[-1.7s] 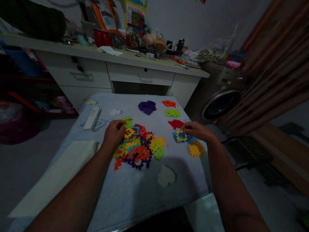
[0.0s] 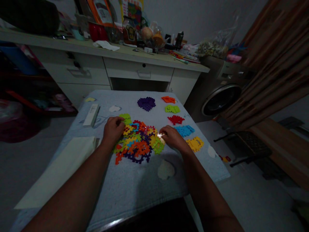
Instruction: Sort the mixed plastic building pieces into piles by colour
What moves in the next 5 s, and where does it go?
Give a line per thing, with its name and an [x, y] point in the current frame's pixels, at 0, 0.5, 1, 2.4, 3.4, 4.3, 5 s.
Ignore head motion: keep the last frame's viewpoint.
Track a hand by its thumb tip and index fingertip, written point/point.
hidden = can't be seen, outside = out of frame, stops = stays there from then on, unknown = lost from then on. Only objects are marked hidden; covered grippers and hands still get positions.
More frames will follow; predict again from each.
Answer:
yellow square piece: [158, 137] [160, 135] [160, 132] [189, 145] hidden hidden hidden
lime green window piece: [158, 146] [158, 146] [158, 146] [159, 148] [135, 132] stops
yellow plastic tile: hidden hidden [154, 139] [154, 139] [156, 130] [172, 129] [182, 147]
right hand: [164, 136]/[159, 135] [166, 135]/[159, 132] [164, 136]/[160, 130] [159, 156]/[157, 139] [160, 135]/[157, 125] [176, 128]/[170, 121] [186, 143]/[182, 143]

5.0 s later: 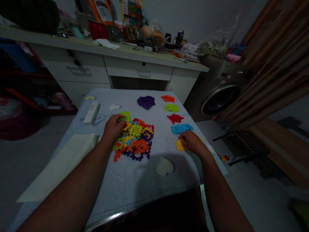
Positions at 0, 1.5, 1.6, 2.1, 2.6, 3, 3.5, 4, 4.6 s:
red open frame piece: [149, 128] [151, 127] [152, 125] [180, 113] [178, 117] hidden hidden hidden hidden
orange plastic tile: hidden [139, 122] [139, 122] [139, 122] [139, 122] [139, 122] [142, 123] [146, 118] [165, 97]
right hand: [185, 141]/[180, 141] [154, 128]/[155, 124] [156, 125]/[157, 123] [184, 113]/[184, 113] [184, 115]/[185, 115] [156, 114]/[155, 114] [143, 125]/[141, 123] [146, 119]/[146, 118] [168, 99]/[169, 98]

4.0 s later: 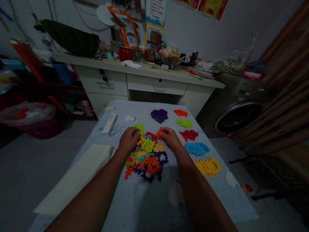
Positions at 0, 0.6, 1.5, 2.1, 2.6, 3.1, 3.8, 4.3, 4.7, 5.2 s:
orange plastic tile: [160, 133] [179, 112] [177, 112] [178, 112] hidden hidden hidden hidden hidden hidden
lime green square piece: [140, 128] [140, 128] [140, 128] [140, 128] [141, 128] [150, 120] [178, 121] [183, 122] hidden hidden
left hand: [139, 133]/[139, 132] [139, 134]/[139, 132] [138, 134]/[140, 132] [136, 134]/[136, 126] [136, 135]/[137, 125] [138, 136]/[139, 127] [139, 136]/[139, 128] [135, 132]/[135, 127] [134, 131]/[134, 126] [136, 133]/[137, 128]
right hand: [159, 134]/[160, 133] [181, 113]/[182, 113] [182, 111]/[180, 112] [151, 127]/[147, 126] [145, 131]/[141, 126] [153, 125]/[152, 118] [182, 124]/[179, 122] [164, 125]/[160, 122] [146, 133]/[143, 129] [149, 128]/[147, 126]

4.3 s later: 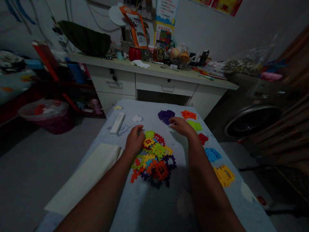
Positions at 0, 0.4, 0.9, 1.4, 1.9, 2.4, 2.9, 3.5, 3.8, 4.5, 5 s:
lime green plastic tile: [150, 135] [150, 134] [154, 131] [181, 113] [194, 123] [189, 124] hidden hidden hidden hidden hidden
red window piece: [159, 139] [159, 139] [159, 139] [159, 139] [159, 139] [159, 139] [157, 137] [162, 136] [185, 131] [193, 136] [195, 139]
right hand: [172, 127]/[168, 123] [154, 135]/[151, 130] [157, 130]/[155, 128] [185, 115]/[183, 113] [200, 123]/[197, 122] [196, 120]/[193, 118] [161, 138]/[158, 135] [165, 134]/[163, 131] [188, 129]/[186, 126] [197, 134]/[196, 132] [156, 142]/[153, 137]

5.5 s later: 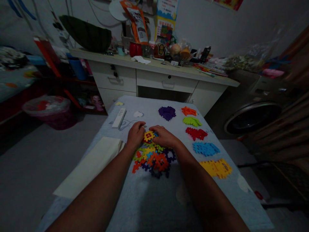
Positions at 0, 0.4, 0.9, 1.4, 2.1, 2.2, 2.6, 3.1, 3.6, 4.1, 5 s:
lime green window piece: [158, 148] [158, 148] [158, 148] [158, 148] [158, 148] [158, 148] [160, 143] [167, 140] [194, 120] [190, 120] hidden
yellow window piece: [149, 136] [154, 128] [175, 127] [214, 155] [207, 167] hidden hidden hidden hidden hidden hidden
right hand: [154, 140]/[148, 130] [158, 135]/[156, 125] [178, 132]/[173, 120] [221, 162]/[212, 148] [207, 165]/[200, 150] [193, 160]/[188, 147] [159, 149]/[162, 138] [165, 145]/[165, 134] [197, 120]/[197, 119] [195, 119]/[195, 118] [168, 138]/[163, 135]

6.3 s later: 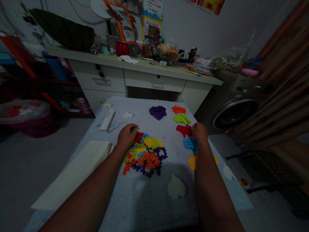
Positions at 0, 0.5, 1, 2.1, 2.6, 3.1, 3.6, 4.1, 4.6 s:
lime green frame piece: [149, 141] [149, 141] [149, 141] [163, 140] [179, 119] [186, 118] [179, 118] hidden hidden
yellow solid tile: [157, 143] [157, 143] [157, 143] [157, 143] [157, 143] [157, 143] [157, 143] [147, 141] [151, 135]
right hand: [193, 129]/[192, 129] [187, 125]/[185, 124] [159, 142]/[158, 139] [165, 145]/[162, 137] [181, 128]/[178, 124] [192, 120]/[190, 118] [183, 120]/[180, 118] [153, 143]/[154, 137] [156, 137]/[154, 138]

